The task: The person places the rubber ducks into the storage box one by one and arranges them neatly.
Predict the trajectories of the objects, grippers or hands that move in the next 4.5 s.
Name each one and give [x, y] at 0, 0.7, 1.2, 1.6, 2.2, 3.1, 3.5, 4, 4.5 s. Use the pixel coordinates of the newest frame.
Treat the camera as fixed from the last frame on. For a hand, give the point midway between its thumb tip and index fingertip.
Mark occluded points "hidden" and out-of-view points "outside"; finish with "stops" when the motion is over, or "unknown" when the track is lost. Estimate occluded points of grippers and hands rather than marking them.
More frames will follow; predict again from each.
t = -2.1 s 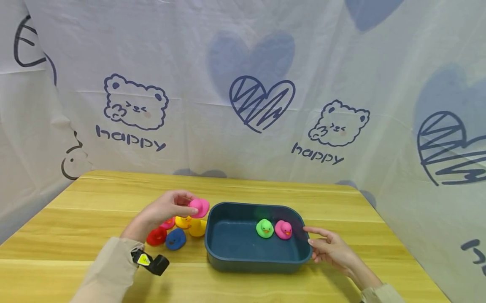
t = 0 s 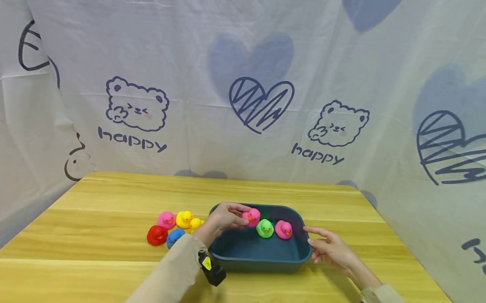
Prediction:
pink rubber duck: [251, 218] [252, 225] [252, 227] stops
left hand: [248, 213] [247, 219] [245, 223] [245, 224] [241, 221] [237, 206] [232, 205] [222, 205] [209, 206]

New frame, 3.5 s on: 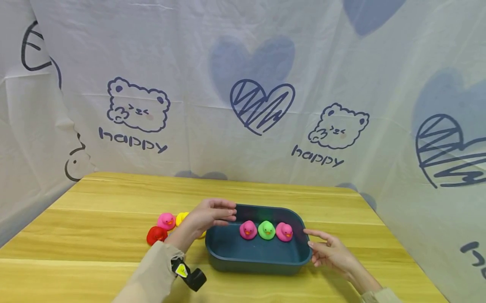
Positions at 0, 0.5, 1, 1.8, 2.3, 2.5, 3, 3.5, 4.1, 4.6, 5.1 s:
blue rubber duck: [176, 239] [176, 239] [176, 239] [176, 239] [176, 239] [176, 239] [176, 239] [176, 240] [179, 237] [186, 226] [199, 215]
left hand: [233, 206] [222, 206] [210, 207] [191, 214] [178, 223] [176, 227] [176, 231] [178, 233] [182, 231] [188, 222] [202, 212]

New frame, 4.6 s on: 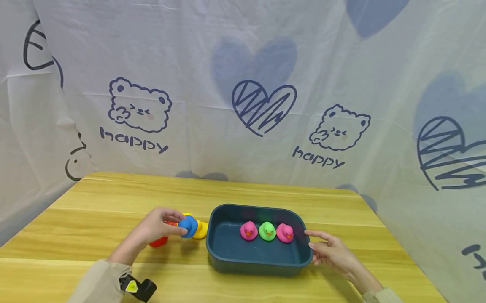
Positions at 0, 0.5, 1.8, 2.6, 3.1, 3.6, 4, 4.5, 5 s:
blue rubber duck: [188, 226] [201, 216] [231, 211] [236, 213] [237, 216] [235, 221] [233, 226] [232, 228] [230, 229]
left hand: [189, 222] [203, 212] [231, 208] [237, 211] [237, 212] [235, 217] [233, 221] [232, 222] [225, 208]

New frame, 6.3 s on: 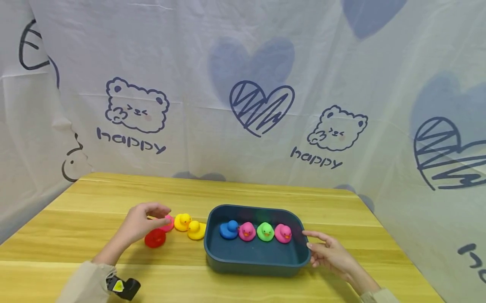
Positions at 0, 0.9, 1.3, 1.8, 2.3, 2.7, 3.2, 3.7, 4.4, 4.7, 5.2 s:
red rubber duck: [156, 238] [156, 238] [156, 238] [156, 238] [157, 237] [162, 232] [168, 227] [176, 224] [207, 215] [222, 212] [247, 214]
left hand: [173, 213] [155, 227] [155, 233] [158, 232] [161, 231] [165, 227] [173, 223] [182, 220] [210, 211] [223, 209] [246, 211]

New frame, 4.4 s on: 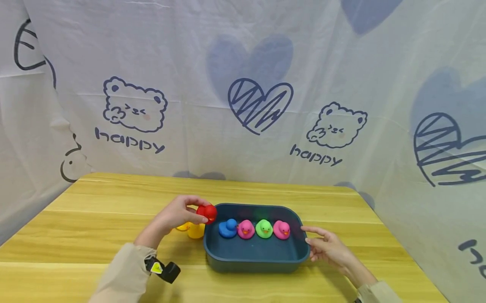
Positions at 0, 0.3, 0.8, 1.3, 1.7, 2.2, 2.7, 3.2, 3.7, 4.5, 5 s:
red rubber duck: [207, 214] [221, 210] [246, 213] [268, 215] [280, 223] [286, 238] [289, 245] [291, 250] stops
left hand: [209, 210] [223, 208] [246, 210] [265, 210] [277, 218] [281, 231] [284, 238] [284, 243] [282, 245] [282, 239] [280, 229]

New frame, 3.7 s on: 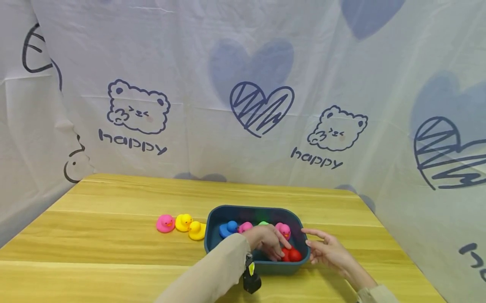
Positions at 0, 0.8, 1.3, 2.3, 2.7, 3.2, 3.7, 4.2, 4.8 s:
left hand: [282, 247] [282, 241] [281, 231] [258, 218] [242, 211] [221, 204] [203, 204] [197, 211] [196, 217]

